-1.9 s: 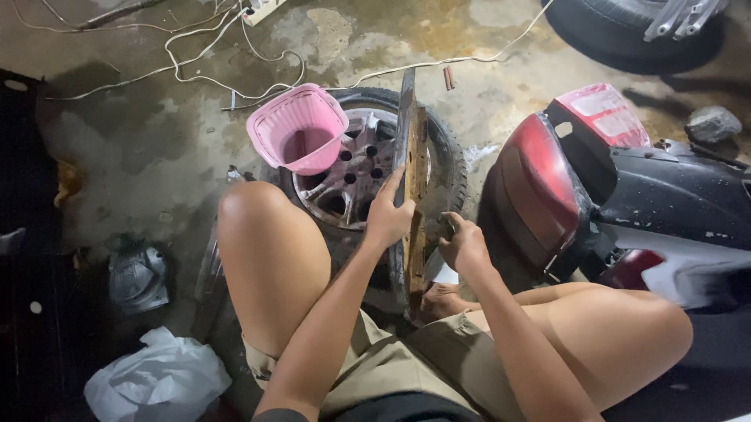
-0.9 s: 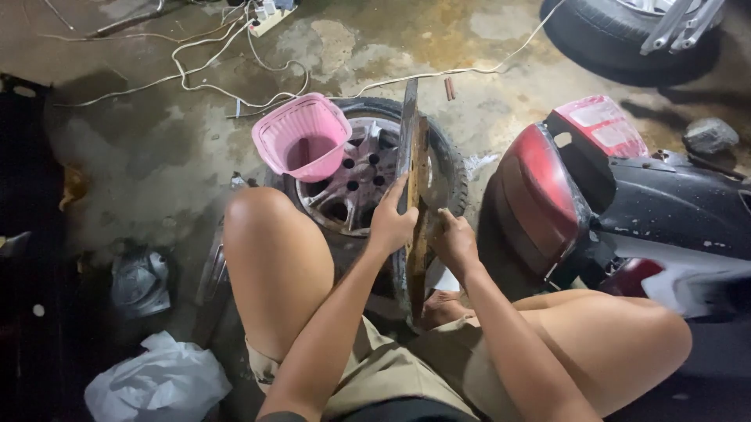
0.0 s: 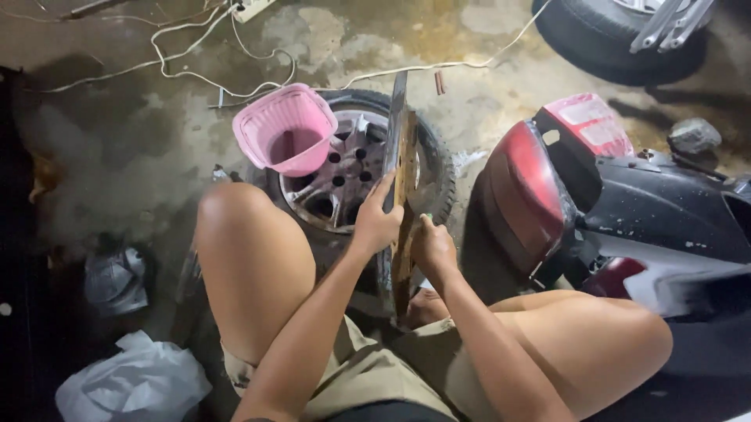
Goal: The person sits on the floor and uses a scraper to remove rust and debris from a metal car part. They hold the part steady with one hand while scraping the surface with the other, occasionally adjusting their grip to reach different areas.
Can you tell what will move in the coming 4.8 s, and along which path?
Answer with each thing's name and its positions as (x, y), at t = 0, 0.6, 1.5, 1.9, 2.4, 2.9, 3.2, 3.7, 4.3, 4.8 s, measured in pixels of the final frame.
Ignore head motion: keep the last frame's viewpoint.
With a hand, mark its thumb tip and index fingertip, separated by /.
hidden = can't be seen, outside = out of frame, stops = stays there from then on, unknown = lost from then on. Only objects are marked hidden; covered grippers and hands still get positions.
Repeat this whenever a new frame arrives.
green-handled scraper: (422, 220) (422, 218) (422, 211) (424, 212) (422, 214) (418, 204) (420, 211) (428, 221) (435, 218) (432, 207)
left hand: (399, 207)/(395, 168) (398, 208)/(396, 170) (395, 211)/(392, 172) (397, 210)/(393, 170) (395, 209)/(389, 171) (388, 208)/(385, 166) (391, 209)/(388, 169) (388, 216)/(389, 171) (410, 216)/(406, 183) (408, 218)/(406, 186)

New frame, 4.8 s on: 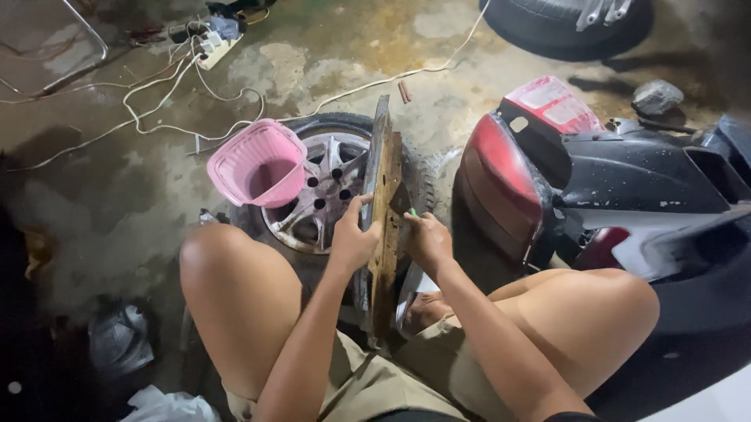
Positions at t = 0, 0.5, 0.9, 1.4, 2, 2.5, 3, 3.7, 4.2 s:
right hand: (411, 233)/(402, 219) (411, 228)/(402, 215) (411, 228)/(401, 217) (411, 222)/(403, 211) (408, 224)/(400, 210) (407, 223)/(398, 211) (410, 223)/(402, 209) (409, 225)/(404, 212) (418, 230)/(414, 206)

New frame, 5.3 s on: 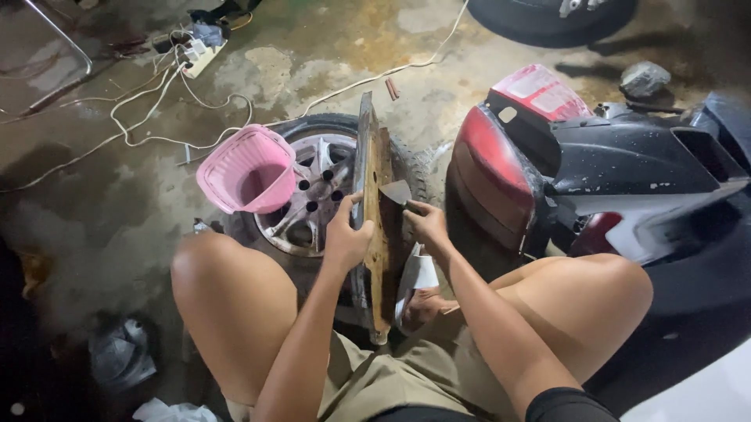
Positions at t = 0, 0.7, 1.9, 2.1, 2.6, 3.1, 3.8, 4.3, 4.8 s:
green-handled scraper: (407, 203) (411, 203) (403, 201) (415, 192) (413, 203) (404, 195) (403, 204) (420, 188) (404, 188)
left hand: (370, 224)/(365, 192) (372, 223)/(365, 190) (370, 222)/(365, 190) (371, 218)/(364, 186) (377, 218)/(368, 182) (378, 219)/(368, 184) (371, 212)/(362, 182) (341, 223)/(335, 191) (330, 230)/(322, 201)
right hand: (404, 213)/(407, 201) (409, 218)/(405, 198) (401, 224)/(390, 205) (409, 217)/(411, 189) (406, 215)/(410, 199) (399, 206)/(401, 197) (392, 223)/(399, 209) (413, 196)/(424, 184) (404, 198)/(415, 191)

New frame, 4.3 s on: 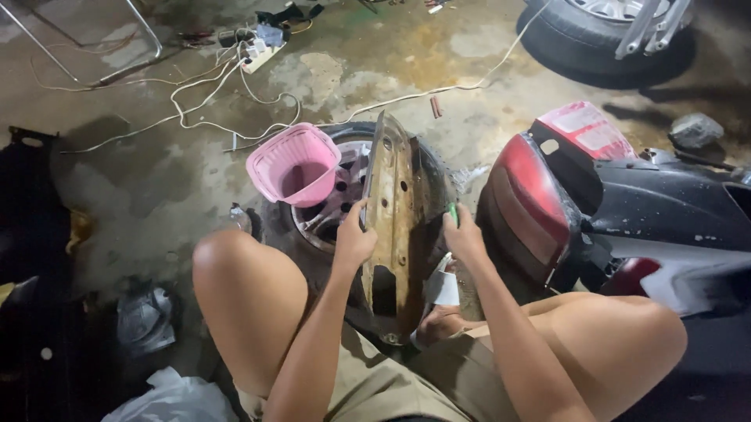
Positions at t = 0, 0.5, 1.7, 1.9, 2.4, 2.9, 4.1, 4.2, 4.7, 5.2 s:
green-handled scraper: (452, 209) (437, 207) (405, 249) (403, 250) (405, 252) (394, 247) (417, 241) (415, 236) (413, 221) (404, 231)
left hand: (373, 231)/(371, 199) (359, 237)/(355, 208) (361, 258)/(350, 224) (361, 259)/(351, 224) (371, 260)/(359, 228) (374, 265)/(363, 233) (372, 264)/(361, 234) (372, 267)/(360, 236) (376, 281)/(357, 242) (381, 290)/(361, 243)
right hand: (444, 216)/(456, 206) (436, 216)/(446, 211) (404, 268)/(406, 248) (402, 268)/(402, 247) (398, 266)/(403, 252) (394, 266)/(391, 249) (431, 242)/(433, 233) (431, 239)/(432, 231) (422, 220)/(434, 206) (415, 229)/(424, 216)

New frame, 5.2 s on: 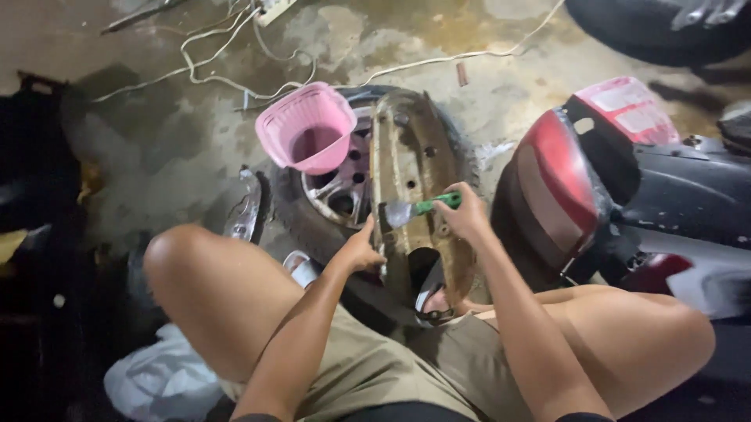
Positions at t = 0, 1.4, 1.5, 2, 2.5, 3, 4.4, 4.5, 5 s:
rusty metal car panel: (420, 199) (412, 197) (415, 197) (415, 197) (418, 200) (420, 200) (417, 176) stops
green-handled scraper: (421, 207) (417, 211) (415, 210) (411, 206) (415, 204) (443, 202) (431, 214) (421, 216) (376, 229)
left hand: (393, 268)/(375, 217) (377, 264)/(366, 223) (377, 261)/(366, 222) (374, 259)/(367, 221) (383, 267)/(370, 220) (385, 266)/(373, 217) (376, 228)/(362, 194) (382, 223)/(362, 197) (384, 238)/(371, 221)
right hand: (433, 207)/(443, 193) (428, 216)/(437, 206) (431, 213)/(439, 203) (427, 205)/(436, 194) (428, 202)/(439, 191) (461, 199)/(472, 189) (445, 213)/(453, 224) (433, 221)/(442, 228) (397, 268)/(394, 255)

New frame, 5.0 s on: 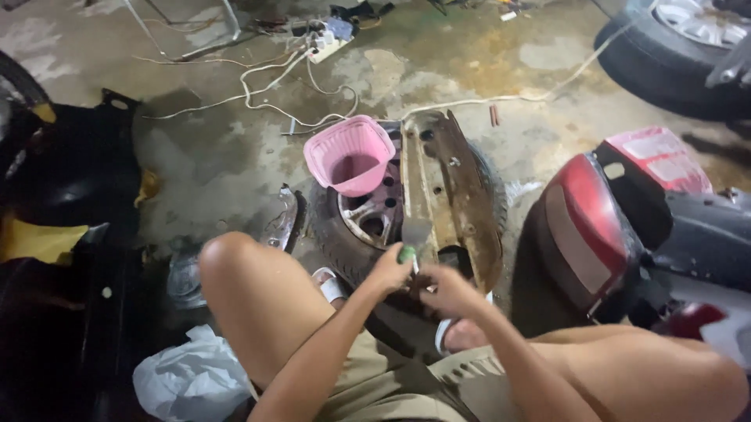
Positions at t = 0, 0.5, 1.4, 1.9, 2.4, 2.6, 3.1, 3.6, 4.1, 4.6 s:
green-handled scraper: (408, 250) (396, 277) (409, 292) (411, 286) (411, 282) (410, 281) (413, 269) (414, 272) (414, 274) (412, 279)
left hand: (416, 259)/(403, 242) (397, 293)/(393, 266) (410, 305)/(405, 281) (409, 303)/(404, 280) (412, 296)/(406, 274) (410, 295)/(405, 273) (414, 282)/(407, 260) (415, 285)/(409, 265) (414, 292)/(409, 271) (413, 294)/(409, 273)
right hand: (427, 289)/(425, 276) (487, 239)/(497, 243) (478, 241)/(495, 245) (478, 243)/(494, 247) (478, 243)/(494, 247) (478, 242)/(494, 246) (476, 244)/(501, 241) stops

